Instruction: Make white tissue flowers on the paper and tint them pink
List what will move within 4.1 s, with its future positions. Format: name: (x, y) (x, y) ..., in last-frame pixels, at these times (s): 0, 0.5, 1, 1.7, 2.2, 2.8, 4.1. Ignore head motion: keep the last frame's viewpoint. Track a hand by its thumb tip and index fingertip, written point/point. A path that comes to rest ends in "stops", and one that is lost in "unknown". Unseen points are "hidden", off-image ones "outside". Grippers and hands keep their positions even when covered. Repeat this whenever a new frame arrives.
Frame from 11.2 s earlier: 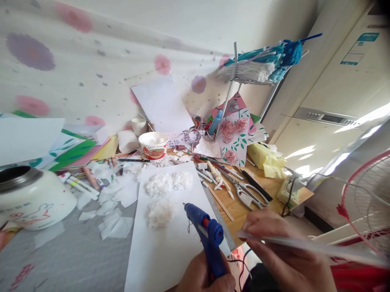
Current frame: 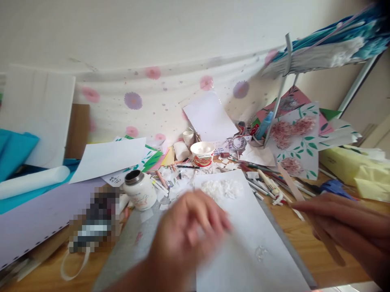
wooden craft stick: (311, 220) (326, 231) (243, 198) (225, 182) (253, 180) (292, 211) (302, 253)
red and white paper bowl: (203, 153) (201, 152) (195, 176) (195, 178) (199, 165) (203, 155) (203, 155)
bunch of white tissue squares: hidden hidden hidden (193, 215) (193, 215) (207, 202) (194, 206)
white paper sheet with tissue flowers: (241, 235) (241, 235) (241, 235) (241, 235) (241, 235) (241, 235) (234, 229)

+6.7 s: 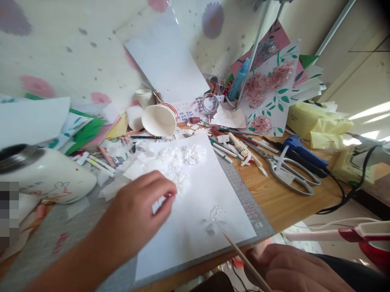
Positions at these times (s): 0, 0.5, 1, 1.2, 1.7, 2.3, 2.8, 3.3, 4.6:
wooden craft stick: hidden hidden hidden (269, 208) (261, 225) (244, 182) (208, 187) (212, 183) (231, 200)
small white tissue piece: hidden hidden (148, 175) (179, 190) (198, 203) (212, 217) (212, 221) (214, 222) (211, 222)
left hand: (170, 196)/(175, 202) (144, 195)/(141, 186) (140, 174)/(140, 181) (168, 191)/(171, 199) (190, 203)/(192, 212) (203, 217)/(205, 228) (202, 219)/(207, 227) (202, 219)/(207, 229) (117, 168)/(121, 166)

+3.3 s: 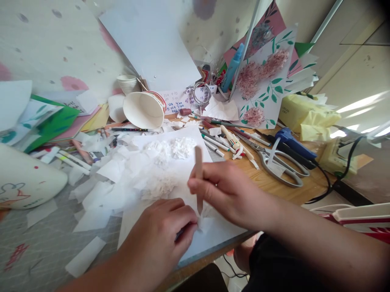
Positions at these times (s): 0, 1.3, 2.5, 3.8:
wooden craft stick: (199, 180) (221, 199) (221, 193) (232, 183)
small white tissue piece: hidden (108, 169) (184, 188) (202, 215)
left hand: (190, 219)/(195, 229) (89, 166)/(95, 163) (171, 183)/(174, 187) (192, 212)/(195, 219)
right hand: (188, 182)/(202, 199) (207, 201)/(207, 210) (209, 196)/(209, 210) (219, 185)/(221, 200)

